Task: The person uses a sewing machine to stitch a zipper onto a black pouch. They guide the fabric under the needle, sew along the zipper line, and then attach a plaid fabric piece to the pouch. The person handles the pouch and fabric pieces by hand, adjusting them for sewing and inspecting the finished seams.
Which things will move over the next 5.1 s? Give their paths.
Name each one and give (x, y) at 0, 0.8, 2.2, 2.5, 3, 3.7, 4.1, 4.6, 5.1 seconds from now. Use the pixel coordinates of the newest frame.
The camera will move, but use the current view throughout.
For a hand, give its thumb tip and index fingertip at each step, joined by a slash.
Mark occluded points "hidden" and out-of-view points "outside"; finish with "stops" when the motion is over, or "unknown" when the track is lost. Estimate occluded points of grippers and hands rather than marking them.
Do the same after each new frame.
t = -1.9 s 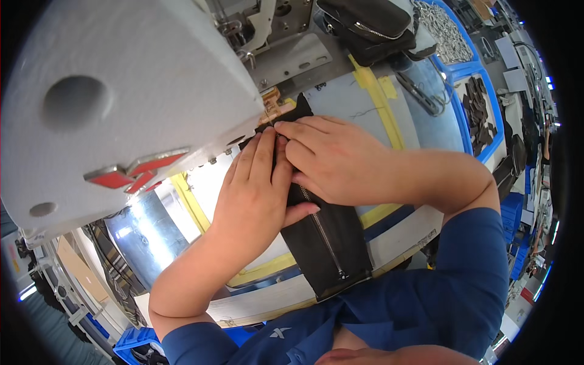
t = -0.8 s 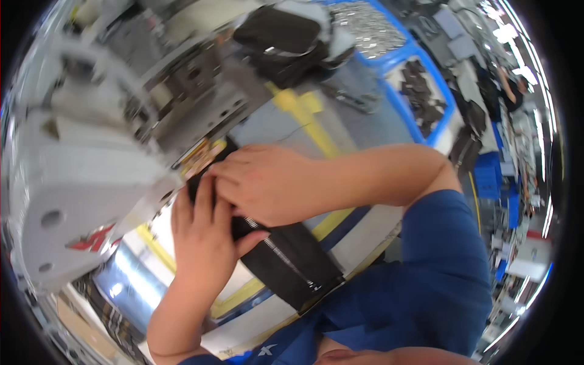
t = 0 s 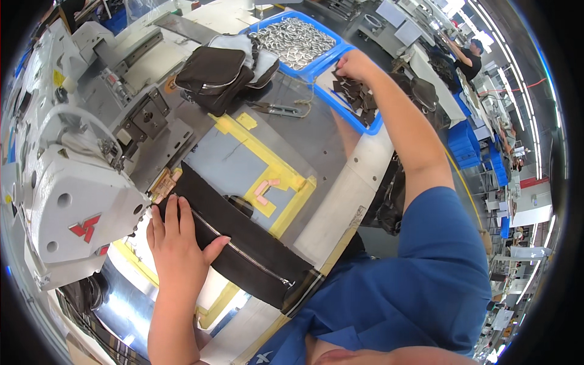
black zippered panel with plaid lining: (234, 245) (238, 246) (231, 242) (224, 252) (223, 254) (219, 257) (220, 255) (232, 242) (233, 243)
small dark leather tab: hidden (190, 181) (182, 198) hidden hidden hidden hidden (181, 194) (184, 194)
left hand: (224, 240)/(180, 201) (231, 243)/(206, 217) (220, 238)/(184, 211) (213, 238)/(174, 217) (216, 240)/(173, 220) (213, 248)/(167, 219) (213, 247)/(166, 217) (225, 240)/(186, 210) (223, 236)/(193, 209)
right hand: (336, 74)/(341, 69) (193, 194)/(188, 182) (204, 195)/(195, 195) (194, 198)/(185, 201) (192, 207)/(180, 204) (191, 217)/(177, 210) (278, 39)/(278, 34) (290, 27)/(291, 21) (196, 189)/(178, 190)

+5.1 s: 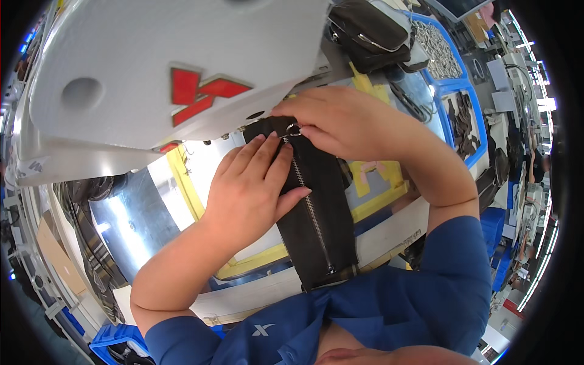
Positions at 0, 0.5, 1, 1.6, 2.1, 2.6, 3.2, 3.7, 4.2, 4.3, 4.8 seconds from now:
black zippered panel with plaid lining: (310, 204) (311, 205) (311, 207) (311, 205) (306, 204) (292, 203) (285, 212) (287, 212) (288, 215) (289, 217) (292, 219)
silver metal D-ring: (293, 130) (280, 135) hidden hidden hidden hidden hidden hidden hidden hidden hidden
left hand: (301, 191)/(287, 147) (300, 193)/(282, 143) (301, 196)/(282, 138) (296, 193)/(281, 140) (289, 183)/(274, 137) (273, 174)/(253, 134) (266, 178)/(247, 137) (277, 186)/(252, 132) (287, 199)/(250, 134) (291, 207)/(249, 134) (294, 209)/(247, 133)
right hand: (309, 129)/(288, 118) (297, 138)/(292, 129) (289, 118)/(291, 113) (304, 138)/(289, 121) (302, 137)/(283, 120) (276, 133)/(269, 122) (277, 144)/(270, 132) (273, 161)/(266, 126) (273, 177)/(265, 126) (272, 182)/(266, 127) (272, 185)/(266, 122)

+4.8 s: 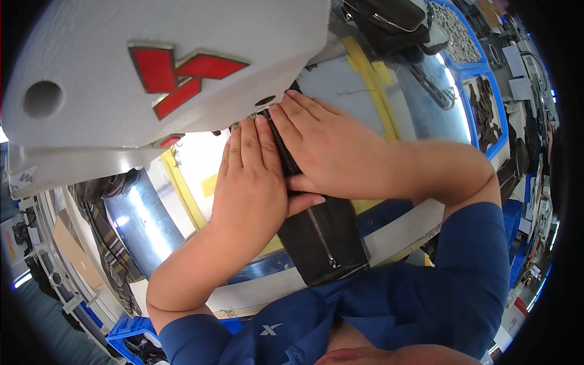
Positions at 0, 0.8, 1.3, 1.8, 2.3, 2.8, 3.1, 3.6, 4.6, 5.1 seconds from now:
black zippered panel with plaid lining: (310, 210) (309, 209) (310, 208) (300, 198) (322, 243) stops
small black pouch with gray lining: hidden hidden hidden (101, 166) (168, 253) (299, 198) (294, 193) (301, 201) (301, 206) (298, 207)
left hand: (312, 199)/(260, 121) (309, 199)/(257, 117) (311, 196)/(262, 118) (106, 174)/(95, 163) (119, 310)/(114, 283) (272, 176)/(263, 145) (251, 161)/(247, 147) (258, 173)/(254, 160) (267, 175)/(264, 167) (264, 172)/(261, 166)
right hand: (288, 174)/(280, 108) (285, 171)/(278, 108) (290, 172)/(282, 106) (283, 178)/(288, 126) (278, 249)/(253, 190) (304, 176)/(293, 149) (295, 153)/(290, 144) (294, 162)/(288, 155) (290, 167)/(285, 159) (289, 162)/(286, 157)

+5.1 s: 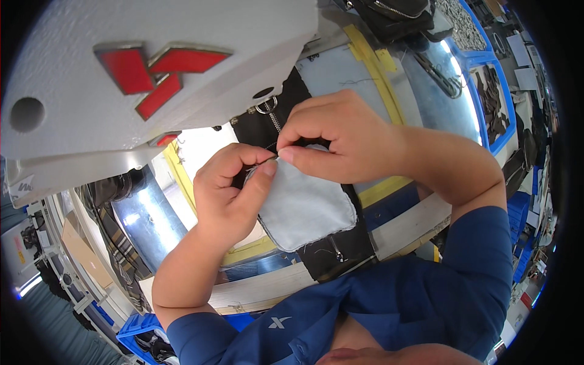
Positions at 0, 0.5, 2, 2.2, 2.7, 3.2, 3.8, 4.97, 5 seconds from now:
small black pouch with gray lining: (304, 201) (290, 166) (268, 159) (256, 158) (257, 156) (278, 148) (288, 142) stops
left hand: (269, 166)/(266, 160) (243, 131)/(232, 131) (228, 118)/(221, 105) (226, 115)/(215, 103) (228, 111)/(217, 99) (233, 113)/(228, 98) (239, 114)/(231, 96) (231, 169)/(222, 135) (237, 180)/(229, 138)
right hand: (294, 155)/(290, 149) (279, 108)/(285, 103) (268, 93)/(285, 89) (267, 94)/(279, 89) (267, 91)/(280, 85) (278, 87)/(291, 76) (279, 80)/(295, 73) (285, 82)/(299, 78) (287, 84)/(300, 81)

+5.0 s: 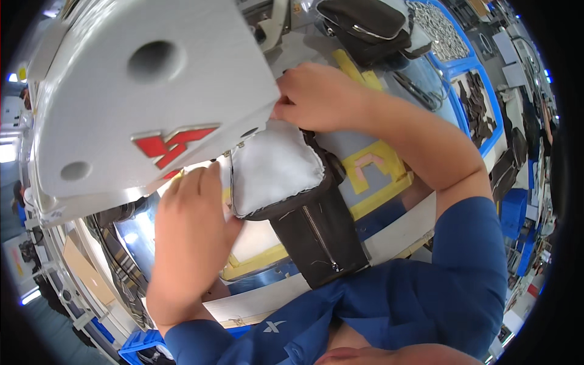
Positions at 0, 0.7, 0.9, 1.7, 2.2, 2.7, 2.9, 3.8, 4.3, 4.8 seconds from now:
black zippered panel with plaid lining: (308, 212) (308, 212) (308, 212) (308, 212) (308, 212) (308, 212) (308, 212) (308, 212) (348, 265) (331, 292)
silver metal D-ring: hidden hidden hidden hidden hidden hidden hidden hidden (365, 296) (334, 316)
small black pouch with gray lining: (279, 169) (276, 159) (267, 160) (268, 166) (267, 168) (285, 159) (283, 156) (304, 153) (396, 212) (320, 295)
left hand: (233, 204)/(223, 166) (254, 205)/(283, 151) (257, 207)/(277, 153) (268, 209)/(279, 157) (277, 213)/(277, 158) (305, 272)/(320, 212) (308, 251)/(325, 199) outside (344, 329)/(353, 244) (339, 313)/(338, 290)
right hand: (274, 113)/(286, 108) (272, 111)/(281, 105) (267, 112)/(276, 106) (275, 106)/(279, 102) (269, 114)/(256, 103) (279, 102)/(284, 95) (278, 99)/(287, 92) (327, 142)/(307, 132) (482, 146)/(403, 123) (342, 320)/(341, 291)

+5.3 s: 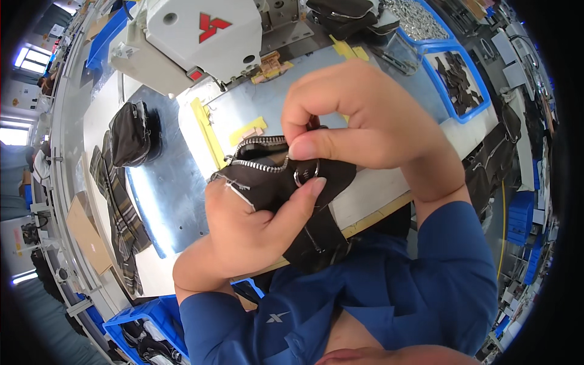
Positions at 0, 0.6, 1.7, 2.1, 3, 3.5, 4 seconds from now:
black zippered panel with plaid lining: (306, 224) (304, 220) (181, 191) (253, 175) (164, 98) (159, 103) (201, 224)
silver metal D-ring: (307, 175) (299, 181) hidden hidden (258, 242) (266, 228) hidden
small black pouch with gray lining: (265, 149) (266, 145) (83, 147) (166, 174) (267, 264) (286, 271) (308, 64)
left hand: (309, 189)/(301, 163) (298, 190)/(298, 166) (72, 205)/(72, 163) (200, 190)/(175, 169) unknown
right hand: (296, 154)/(303, 139) (295, 157)/(303, 145) (286, 189)/(269, 168) (279, 166)/(286, 164) (292, 230)/(267, 205) (287, 224)/(270, 202) (324, 155)/(332, 159)

